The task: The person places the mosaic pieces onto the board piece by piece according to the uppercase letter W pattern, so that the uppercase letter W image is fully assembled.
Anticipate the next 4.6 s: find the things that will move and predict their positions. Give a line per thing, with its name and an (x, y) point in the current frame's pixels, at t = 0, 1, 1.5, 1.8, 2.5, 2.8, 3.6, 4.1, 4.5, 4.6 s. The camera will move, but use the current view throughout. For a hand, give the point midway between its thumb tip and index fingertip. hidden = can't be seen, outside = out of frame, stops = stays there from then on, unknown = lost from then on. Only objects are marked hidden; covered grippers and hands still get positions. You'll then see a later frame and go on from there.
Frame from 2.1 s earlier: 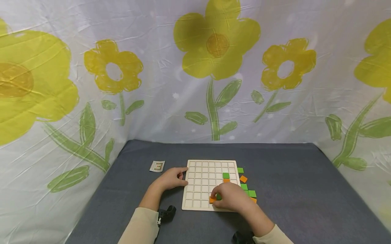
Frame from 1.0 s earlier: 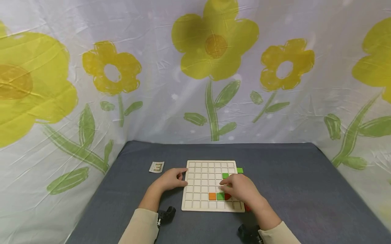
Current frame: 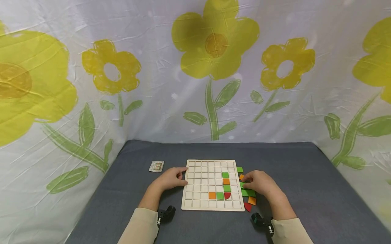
green square tile: (243, 185) (243, 177) (228, 174) (218, 179) (212, 190) stops
right hand: (237, 184) (237, 177) (224, 175) (215, 179) (209, 190) (208, 191) (214, 180) (231, 172) (239, 175) (239, 175)

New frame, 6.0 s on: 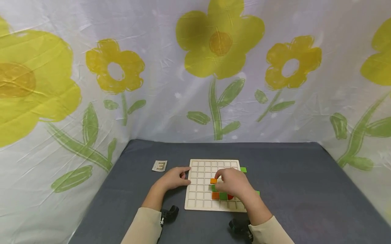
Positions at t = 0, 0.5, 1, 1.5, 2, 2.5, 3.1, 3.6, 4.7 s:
green square tile: (243, 169) (243, 169) (243, 169) (243, 170) (244, 171) (246, 173) (226, 173) (207, 192) (207, 196)
right hand: (213, 181) (213, 183) (212, 182) (228, 170) (239, 170) (241, 173) (222, 174) (205, 192) (205, 195)

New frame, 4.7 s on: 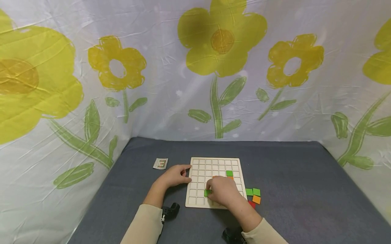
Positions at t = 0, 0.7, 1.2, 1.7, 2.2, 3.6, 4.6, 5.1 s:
red quarter-circle tile: (253, 204) (253, 204) (253, 204) (253, 204) (253, 204) (250, 195) (235, 180) (215, 182)
green square tile: (249, 192) (249, 192) (249, 192) (250, 191) (249, 186) (249, 182) stops
right hand: (206, 192) (206, 186) (232, 179) (245, 189) (246, 186) (247, 196) (232, 182) (212, 183)

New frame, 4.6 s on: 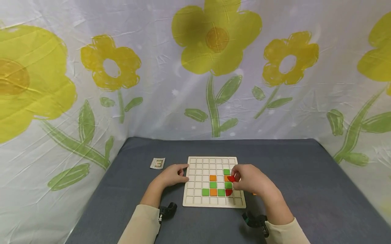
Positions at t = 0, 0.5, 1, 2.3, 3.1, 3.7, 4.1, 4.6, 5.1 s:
red quarter-circle tile: (232, 179) (212, 181) (200, 191) stops
right hand: (229, 181) (209, 182) (197, 192) (194, 192) (194, 191) (201, 180) (222, 171) (242, 181) (242, 177)

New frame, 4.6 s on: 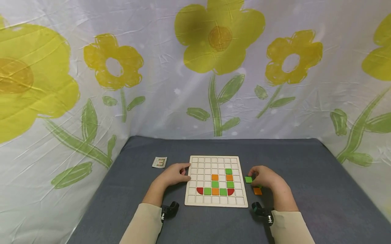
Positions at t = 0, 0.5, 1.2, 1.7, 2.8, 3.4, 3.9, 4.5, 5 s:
green square tile: (249, 180) (248, 176) (222, 171) (201, 184) stops
orange square tile: (258, 191) (258, 191) (258, 191) (258, 191) (258, 191) (258, 191) (257, 191) (257, 190) (250, 185)
right hand: (244, 180) (244, 176) (220, 173) (200, 185) (192, 183) (193, 182) (219, 173) (255, 186) (247, 182)

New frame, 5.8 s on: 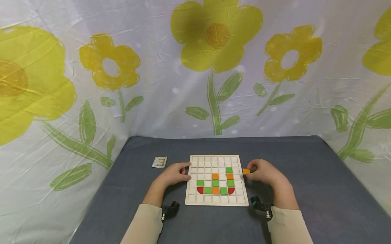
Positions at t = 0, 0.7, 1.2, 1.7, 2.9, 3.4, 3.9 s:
orange square tile: (246, 171) (214, 169) (202, 177) stops
right hand: (241, 174) (211, 171) (200, 178) (198, 180) (212, 167) (240, 167) (251, 177)

